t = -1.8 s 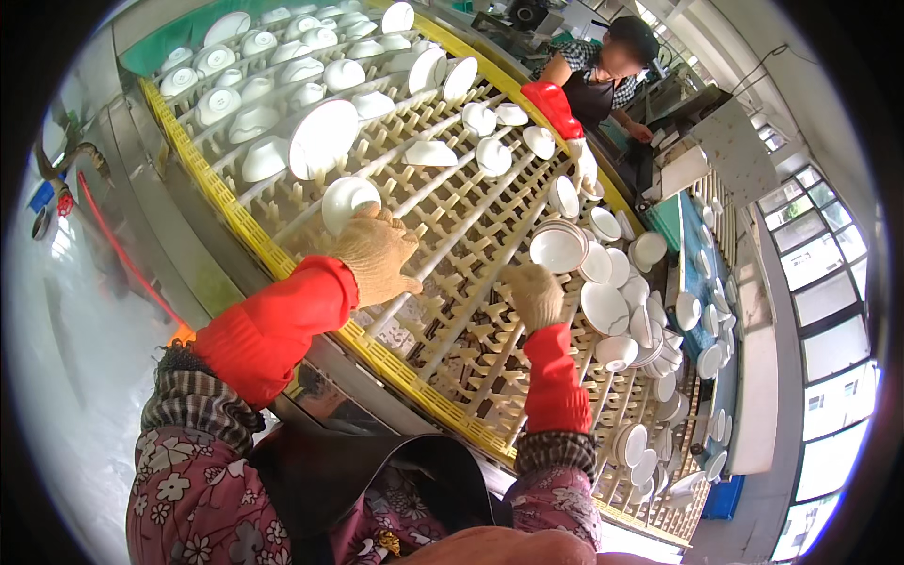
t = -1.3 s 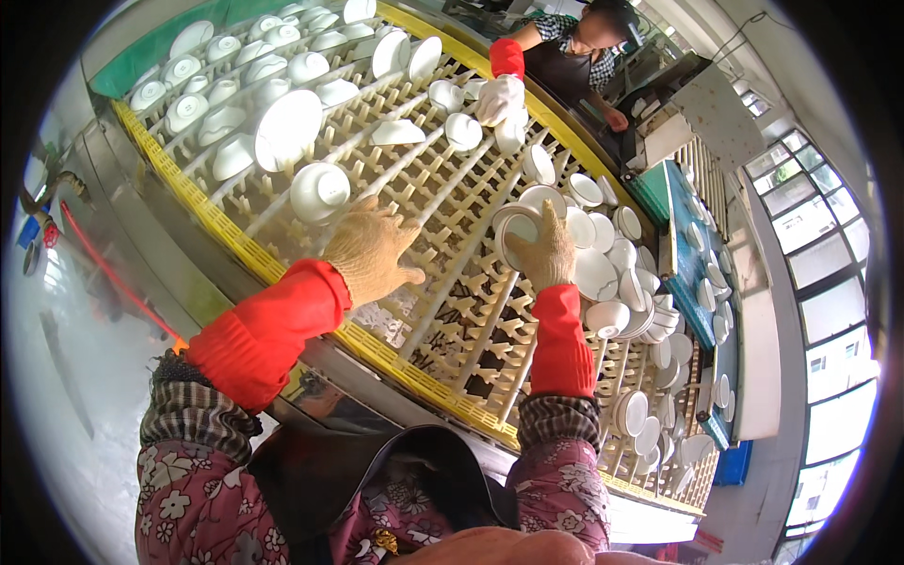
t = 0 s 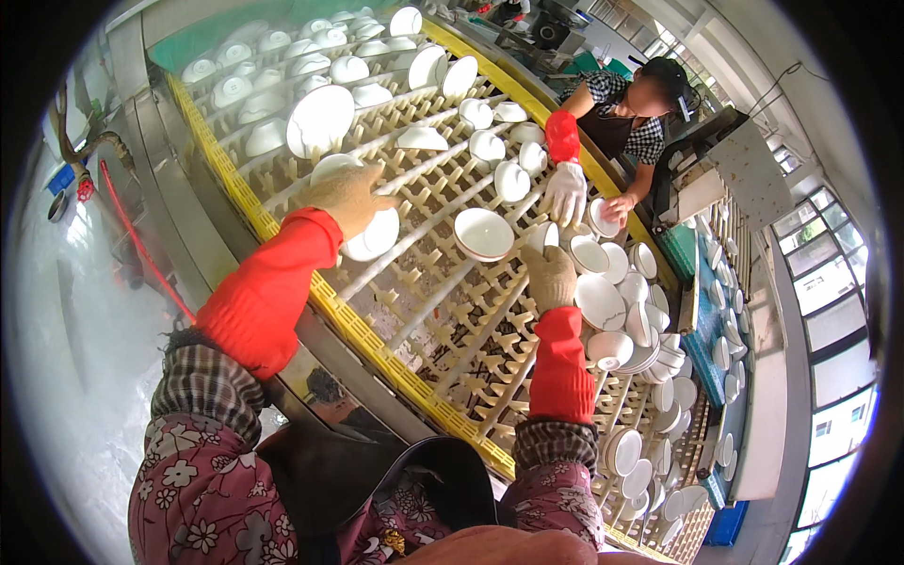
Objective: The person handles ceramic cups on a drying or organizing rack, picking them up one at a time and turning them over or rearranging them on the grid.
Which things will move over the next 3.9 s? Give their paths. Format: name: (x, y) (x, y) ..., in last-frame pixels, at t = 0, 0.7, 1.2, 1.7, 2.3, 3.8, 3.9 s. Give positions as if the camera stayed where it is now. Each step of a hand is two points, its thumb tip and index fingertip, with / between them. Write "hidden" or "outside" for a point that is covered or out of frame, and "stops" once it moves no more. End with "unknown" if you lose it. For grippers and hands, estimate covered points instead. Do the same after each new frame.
white ceramic bowl: (370, 232) (398, 221) stops
white ceramic bowl: (483, 234) (483, 234) (499, 233) (472, 252) stops
white ceramic bowl: (544, 240) (471, 188) stops
white ceramic plate: (599, 301) (599, 301) (596, 286) (547, 233) stops
white ceramic bowl: hidden hidden hidden hidden (653, 313) (548, 270) (548, 270)
left hand: (395, 224)/(382, 210) (466, 295)/(473, 248) (501, 272)/(471, 264) (448, 223)/(425, 213) (485, 328)/(480, 293) (472, 322)/(456, 300) (464, 321)/(448, 298)
right hand: (522, 267)/(530, 275) (543, 253)/(558, 248) (568, 307)/(579, 314) (547, 238)/(540, 234) (601, 311)/(613, 316) (623, 333)/(645, 338) (622, 332)/(638, 341)

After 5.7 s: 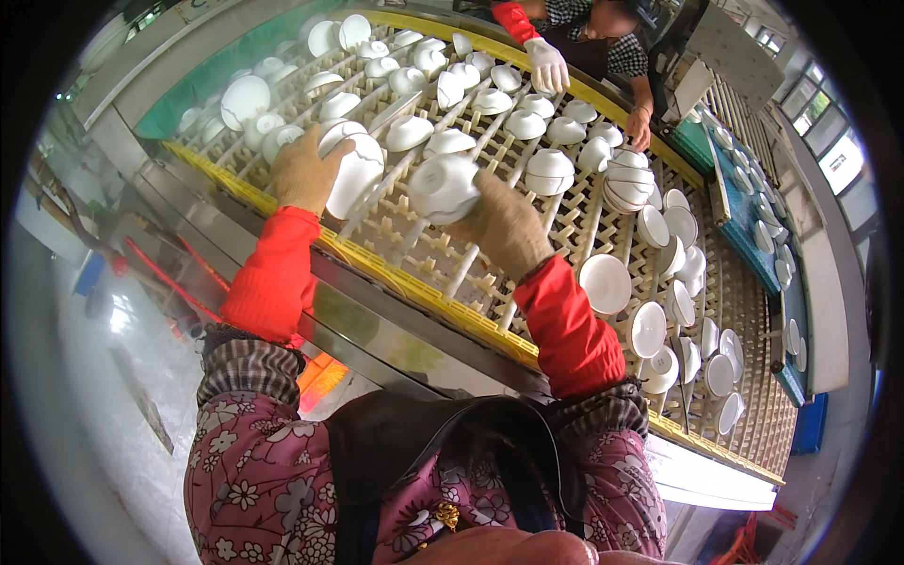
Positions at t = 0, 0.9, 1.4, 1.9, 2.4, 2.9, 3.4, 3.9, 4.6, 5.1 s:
white ceramic plate: (353, 172) (364, 188) stops
white ceramic bowl: (444, 188) (442, 225) stops
white ceramic bowl: (605, 284) (588, 267) (469, 198) (493, 226) stops
white ceramic bowl: (648, 329) (628, 302) (621, 305) (508, 167) stops
white ceramic bowl: hidden (677, 293) (677, 293) (677, 293) (670, 288) (591, 231) (538, 218) (533, 225) stops
white ceramic bowl: hidden hidden hidden hidden hidden hidden hidden (633, 227) (608, 263) (564, 317)
white ceramic bowl: hidden hidden hidden hidden hidden hidden hidden (672, 274) (672, 274) (616, 240)
left hand: (351, 165)/(314, 144) (553, 315)/(562, 290) (438, 182)/(440, 170) (433, 147)/(410, 141) (431, 180)/(405, 156) (425, 195)/(411, 179) (572, 235)/(564, 191) (631, 285)/(622, 252) (590, 259)/(586, 255) (506, 252)/(481, 247)
right hand: (460, 211)/(453, 202) (599, 339)/(605, 340) (598, 335)/(598, 338) (541, 210)/(545, 197) (636, 313)/(652, 309) (557, 258)/(566, 226) (665, 366)/(682, 354) (665, 367)/(676, 348) (682, 369)/(690, 351) (649, 271)/(649, 252)

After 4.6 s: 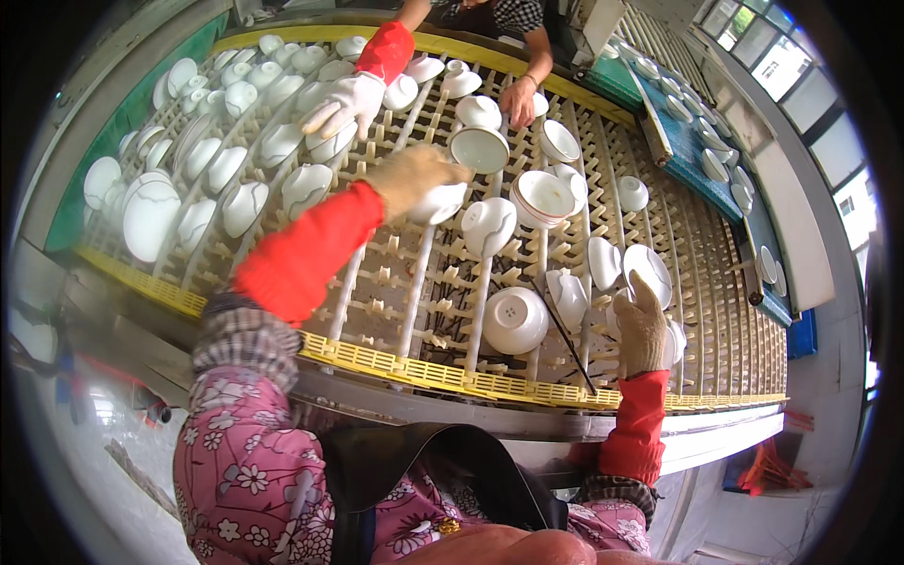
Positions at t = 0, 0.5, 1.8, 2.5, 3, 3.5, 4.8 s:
white ceramic bowl: (438, 199) (320, 270) (320, 270) (320, 270) (320, 270) (327, 240) (309, 242)
white ceramic bowl: (542, 198) (455, 172) (375, 171) (369, 170) (369, 170) (369, 170) hidden
white ceramic bowl: hidden hidden (475, 272) (476, 298) stops
white ceramic bowl: hidden hidden (538, 235) (524, 239) (254, 233) hidden (274, 240)
white ceramic plate: (648, 274) (648, 274) (648, 274) (634, 259) (663, 244) (478, 220) (411, 256)
white ceramic bowl: hidden (659, 355) (659, 355) (659, 355) (659, 355) hidden (625, 230)
left hand: (450, 204)/(450, 202) (339, 221)/(315, 223) (370, 213)/(362, 180) (510, 245)/(504, 228) (253, 248)/(249, 234) (332, 259)/(323, 204) (468, 202)/(436, 179)
right hand: (616, 313)/(627, 290) (520, 199)/(517, 177) (501, 288)/(497, 258) (617, 293)/(631, 281) (664, 264)/(666, 272) (540, 198)/(509, 182) (617, 237)/(626, 201)

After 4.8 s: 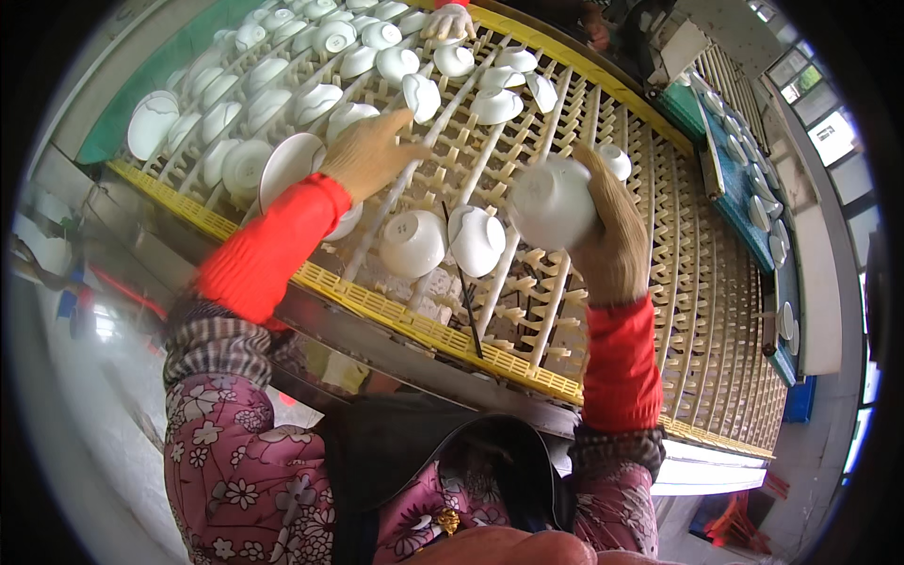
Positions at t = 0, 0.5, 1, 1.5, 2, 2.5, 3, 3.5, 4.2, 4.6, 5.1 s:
white ceramic bowl: (552, 203) (561, 225) stops
white ceramic bowl: (420, 97) (427, 98) (425, 90) (407, 135) (407, 135) (407, 135) (407, 135) hidden hidden hidden hidden
white ceramic bowl: hidden (625, 329) (625, 329) (625, 329) (625, 329) (597, 333) (614, 332) (594, 340) stops
white ceramic bowl: hidden hidden hidden hidden hidden hidden (733, 338) (714, 317) (673, 367) (657, 358) (475, 279)
white ceramic bowl: hidden hidden hidden hidden hidden hidden hidden (725, 295) (725, 295) (714, 291) (709, 327)
left hand: (417, 164)/(396, 142) (420, 98)/(399, 104) (432, 94)/(407, 103) (365, 125)/(345, 101) (479, 340)/(498, 285) (450, 262)/(423, 256) (564, 331)/(552, 311) (594, 360)/(601, 315) (600, 384)/(617, 346) (623, 366)/(601, 342) (428, 270)/(388, 237)
right hand: (565, 223)/(576, 183) (475, 350)/(487, 289) (458, 316)/(446, 264) (572, 339)/(617, 277) (632, 334)/(645, 315) (575, 309)/(566, 298) (612, 316)/(604, 302) (685, 340)/(703, 331) (639, 334)/(646, 316) (682, 307)/(688, 312) (683, 315)/(680, 307)

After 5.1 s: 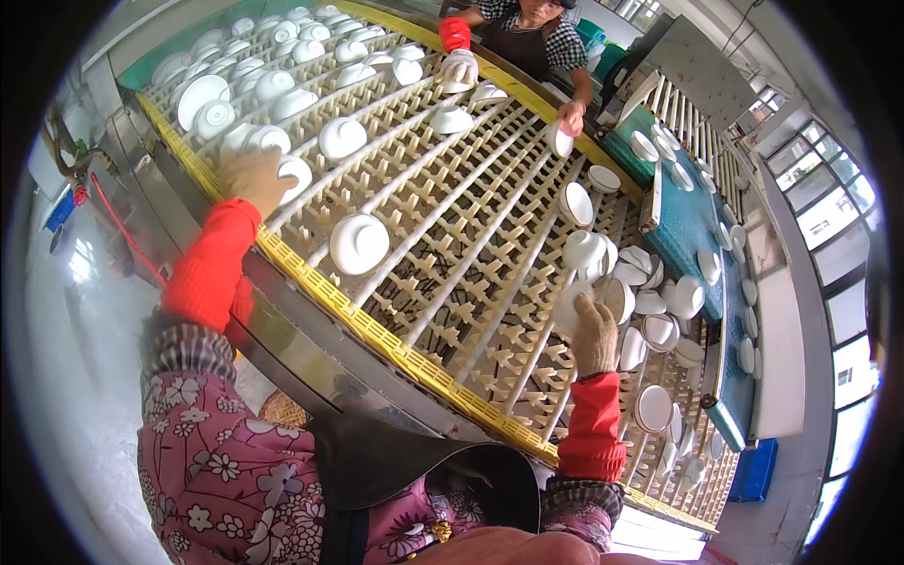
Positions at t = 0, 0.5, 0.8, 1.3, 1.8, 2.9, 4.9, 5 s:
white ceramic bowl: (359, 243) (359, 243) (359, 243) (355, 242) hidden (313, 209) (289, 203) (294, 199)
white ceramic bowl: (290, 178) (309, 170) (302, 161) stops
white ceramic bowl: (575, 307) (394, 161) (394, 161) (394, 161) (394, 161) (394, 161) hidden hidden
white ceramic bowl: (583, 251) (583, 251) (583, 251) (569, 221) (423, 174) (423, 174) hidden hidden
left hand: (293, 196)/(276, 167) (318, 208)/(303, 175) (351, 224)/(347, 188) (366, 258)/(368, 225) (378, 281)/(381, 251) (353, 264)/(359, 227) (309, 246)/(329, 224) (312, 243)/(330, 221)
right hand: (573, 318)/(574, 312) (491, 244)/(480, 254) (586, 288)/(588, 292) (543, 231)/(550, 231) (478, 226)/(485, 211) (506, 245)/(515, 207) (554, 287)/(580, 261) (584, 288)/(612, 273)

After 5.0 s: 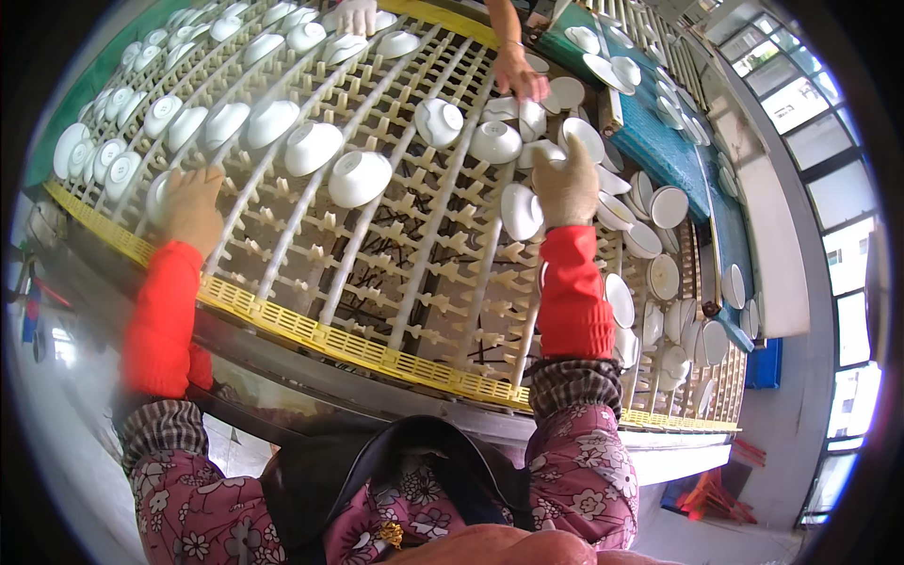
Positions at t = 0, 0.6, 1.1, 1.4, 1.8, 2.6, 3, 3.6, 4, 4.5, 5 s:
white ceramic bowl: hidden (571, 180) (430, 281) (396, 251) (159, 192) (166, 198) stops
white ceramic bowl: hidden hidden hidden (409, 227) (409, 227) (301, 205) (277, 224) (244, 234) stops
white ceramic bowl: hidden hidden (573, 265) (571, 255) (569, 246) (484, 211) (416, 225) (409, 245) (402, 254) (374, 241) hidden
white ceramic bowl: hidden hidden hidden hidden hidden hidden (532, 324) (532, 324) (532, 324) (564, 313) (480, 333)
white ceramic bowl: hidden hidden hidden hidden hidden (610, 294) (610, 294) (586, 245) (417, 168) stops
left hand: (206, 227)/(217, 196) (268, 205)/(262, 173) (392, 306)/(408, 263) (417, 216)/(402, 205) (236, 145)/(219, 146) (325, 178)/(328, 177) (306, 198)/(286, 174) (396, 280)/(422, 243) (384, 281)/(422, 250) (478, 331)/(500, 298) (489, 260)/(471, 262)
right hand: (516, 177)/(545, 155) (549, 205)/(555, 200) (408, 237)/(403, 213) (539, 261)/(561, 237) (552, 270)/(559, 270) (466, 244)/(485, 211) (482, 252)/(491, 230) (573, 258)/(579, 247) (533, 203)/(535, 188) (669, 307)/(691, 312) (662, 314)/(669, 318)

